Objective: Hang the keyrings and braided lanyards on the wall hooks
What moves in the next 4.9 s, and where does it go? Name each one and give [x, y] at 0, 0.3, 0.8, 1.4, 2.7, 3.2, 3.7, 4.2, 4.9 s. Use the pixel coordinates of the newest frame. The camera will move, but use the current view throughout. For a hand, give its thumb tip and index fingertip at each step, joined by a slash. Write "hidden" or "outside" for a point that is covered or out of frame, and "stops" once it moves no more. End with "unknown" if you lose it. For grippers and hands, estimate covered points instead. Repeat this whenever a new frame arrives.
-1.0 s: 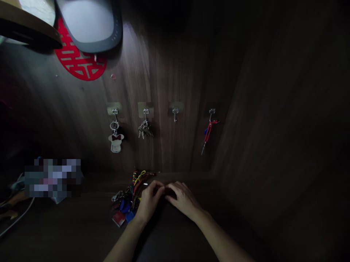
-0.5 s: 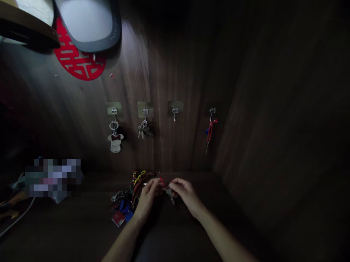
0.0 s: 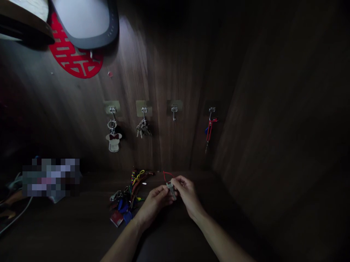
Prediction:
silver key on red cord loop: [170, 186] [169, 186] [172, 183] [172, 187] [174, 181] [208, 151] [212, 127] [209, 131] [210, 130]
left hand: [170, 188]/[173, 191] [169, 188]/[172, 190] [170, 190]/[172, 186] [165, 185]/[167, 187] [163, 182]/[169, 185] [165, 185]/[170, 187] [166, 185]/[171, 188] [166, 185]/[171, 188] [169, 190]/[173, 192]
right hand: [172, 179]/[173, 185] [172, 178]/[173, 184] [173, 178]/[174, 181] [179, 174]/[178, 186] [182, 172]/[184, 175] [207, 143]/[209, 145] [212, 115]/[212, 117] [213, 118]/[212, 120] [207, 128]/[214, 125]

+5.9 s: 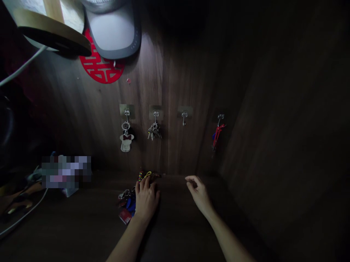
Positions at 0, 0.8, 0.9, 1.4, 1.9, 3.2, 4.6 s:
blue-headed key on yellow cord loop: [148, 175] [150, 176] [151, 177] [164, 176] [176, 187] [185, 192] [207, 161]
left hand: [157, 190]/[158, 184] [155, 188]/[152, 180] [155, 188]/[153, 179] [162, 181]/[162, 173] [173, 189]/[174, 180] [181, 199]/[183, 192] [177, 192]/[177, 190]
right hand: [189, 182]/[186, 181] [185, 185]/[182, 183] [185, 185]/[181, 183] [185, 185]/[182, 183] [185, 184]/[181, 173] [188, 180]/[188, 179] [206, 153]/[206, 151]

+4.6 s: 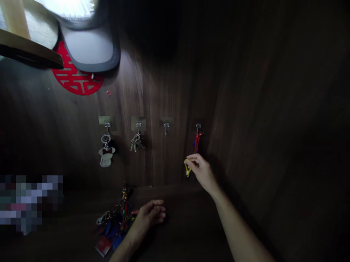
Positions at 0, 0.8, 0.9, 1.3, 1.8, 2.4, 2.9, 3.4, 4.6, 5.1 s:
blue-headed key on yellow cord loop: [188, 170] [200, 142] [200, 143] [198, 146] stops
key on orange-brown strap: [135, 213] [135, 213] [135, 213] [135, 213] [135, 213] [135, 213] [153, 212] [158, 207] [151, 202] [154, 200]
left hand: [162, 206]/[162, 203] [163, 206]/[164, 204] [163, 206]/[164, 204] [162, 206]/[163, 204] [164, 209]/[165, 208] [162, 216]/[169, 215] [140, 216]/[143, 208] [154, 203]/[153, 213] [151, 197]/[153, 198] [150, 196]/[156, 198]
right hand: [186, 161]/[187, 159] [200, 131]/[198, 131] [200, 132]/[198, 132] [199, 138]/[199, 136] [196, 156]/[200, 150] [175, 189]/[174, 186] [167, 205]/[162, 208] [164, 201]/[158, 200] [154, 211]/[152, 209] [160, 203]/[159, 207]

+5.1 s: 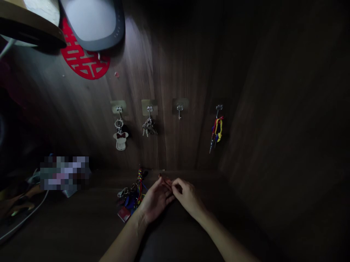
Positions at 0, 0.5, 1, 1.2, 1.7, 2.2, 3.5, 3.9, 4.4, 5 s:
key on orange-brown strap: [167, 183] [169, 183] [170, 186] [172, 185] [190, 168] [222, 127] [216, 133] stops
left hand: [163, 179]/[168, 182] [161, 178]/[161, 172] [169, 182]/[170, 188] [170, 183]/[172, 183] [174, 187]/[175, 187] [175, 190]/[176, 189] [174, 188]/[176, 189] [174, 190]/[176, 190] [174, 191]/[176, 190] [173, 195]/[179, 195]
right hand: [173, 186]/[172, 190] [175, 185]/[176, 188] [174, 182]/[172, 189] [173, 182]/[174, 188] [192, 165]/[190, 171] [225, 124]/[221, 129] [220, 138]/[219, 133] [225, 148]/[224, 140] [217, 162]/[213, 154] [187, 177]/[184, 177]

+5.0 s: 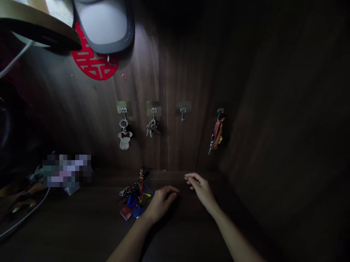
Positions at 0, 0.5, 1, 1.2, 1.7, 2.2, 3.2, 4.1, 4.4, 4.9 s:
keyring with black strap: [147, 175] [147, 175] [140, 174] [143, 174] [159, 175] [176, 184] [177, 193] [173, 189] [180, 178] [185, 132]
left hand: [176, 194]/[181, 194] [158, 183]/[161, 179] [153, 185]/[151, 177] [151, 184]/[149, 176] [160, 179]/[160, 171] [175, 190]/[176, 177] [173, 183]/[174, 176] [172, 182]/[170, 180] [166, 177]/[167, 177] [166, 178]/[168, 179]
right hand: [188, 177]/[186, 177] [181, 188]/[176, 190] [181, 190]/[177, 192] [181, 190]/[176, 193] [180, 190]/[176, 192] [176, 187]/[177, 184] [178, 187]/[176, 187] [172, 191]/[174, 191] [178, 178]/[180, 179] [185, 129]/[187, 131]

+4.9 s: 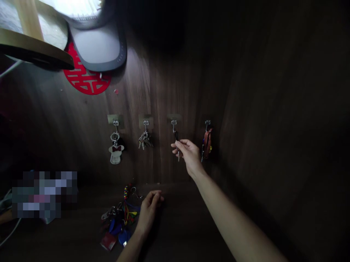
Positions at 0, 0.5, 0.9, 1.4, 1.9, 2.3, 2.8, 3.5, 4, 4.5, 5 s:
multicolored braided lanyard with key: [126, 204] [126, 204] [126, 204] [126, 204] [126, 204] [126, 193] [140, 189] [168, 193] [176, 214] [181, 211] [175, 199]
left hand: [160, 193]/[162, 193] [160, 192]/[162, 193] [160, 193]/[162, 193] [161, 194]/[162, 195] [149, 195]/[153, 193] [137, 197]/[131, 190] [143, 198]/[145, 191] [171, 206]/[171, 197] [162, 204]/[162, 190] [167, 202]/[169, 203] [158, 193]/[167, 194]
right hand: [176, 142]/[178, 143] [174, 142]/[176, 144] [176, 155]/[177, 153] [176, 183]/[176, 181] [171, 200]/[170, 202] [171, 202]/[169, 205] [171, 203]/[169, 205] [170, 194]/[169, 199] [170, 194]/[165, 203] [172, 194]/[171, 203] [173, 193]/[172, 195]

